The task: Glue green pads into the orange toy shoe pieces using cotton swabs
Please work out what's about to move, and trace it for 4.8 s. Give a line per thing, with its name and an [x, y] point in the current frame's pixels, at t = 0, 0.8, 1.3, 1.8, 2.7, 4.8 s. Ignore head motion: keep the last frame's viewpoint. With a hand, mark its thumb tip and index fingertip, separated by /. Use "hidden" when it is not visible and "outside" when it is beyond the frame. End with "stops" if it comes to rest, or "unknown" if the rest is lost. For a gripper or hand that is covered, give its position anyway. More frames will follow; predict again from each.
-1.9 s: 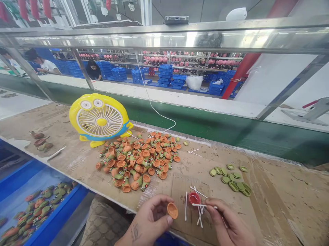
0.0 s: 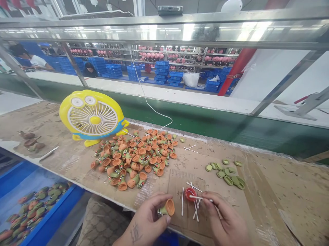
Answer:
orange and green toy shoe piece: [168, 208] [168, 208] [169, 212] [165, 203] [170, 209] [176, 216]
white cotton swab: [201, 198] [199, 208] [188, 211] [199, 194] [188, 211] [196, 194]
left hand: [174, 219]/[174, 199] [174, 218]/[172, 202] [176, 225]/[174, 207] [170, 211]/[168, 199] [172, 217]/[173, 204] [178, 233]/[176, 211]
right hand: [204, 202]/[199, 201] [206, 207]/[200, 206] [193, 211]/[188, 211] [202, 194]/[198, 195] [195, 209]/[189, 209] unknown

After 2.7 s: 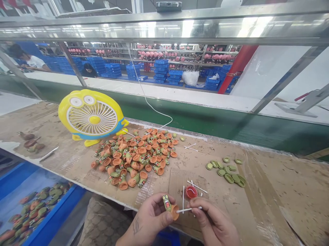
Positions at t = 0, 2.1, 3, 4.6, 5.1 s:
orange and green toy shoe piece: [171, 208] [177, 215] [170, 230] hidden hidden
white cotton swab: [189, 209] [197, 192] [197, 192] hidden hidden
left hand: [173, 216]/[174, 203] [179, 232]/[176, 209] outside/[174, 226] unknown

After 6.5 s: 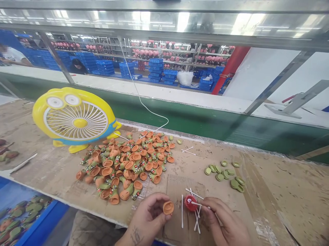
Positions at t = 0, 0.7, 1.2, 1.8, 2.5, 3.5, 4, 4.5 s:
white cotton swab: [200, 205] [191, 209] [182, 213] [191, 208] [201, 206] [180, 210] [198, 201] [204, 204]
orange and green toy shoe piece: [168, 208] [169, 212] [169, 212] [168, 210] [165, 207] [165, 210] [160, 207] [159, 199]
left hand: [172, 216]/[169, 202] [175, 219]/[165, 211] [175, 220]/[166, 211] [170, 215]/[168, 206] [168, 217]/[167, 203] [168, 223]/[170, 205] [166, 216]/[165, 201] [159, 202]/[163, 198]

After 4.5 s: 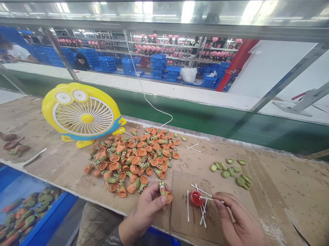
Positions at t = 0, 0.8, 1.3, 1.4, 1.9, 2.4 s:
white cotton swab: [211, 199] [182, 202] [193, 202] [205, 196] [204, 198] [204, 194]
right hand: [216, 201]/[211, 199] [190, 201]/[184, 205] [202, 203]/[196, 202] [212, 199]/[207, 197] [207, 200]/[203, 194] [236, 184]/[235, 178]

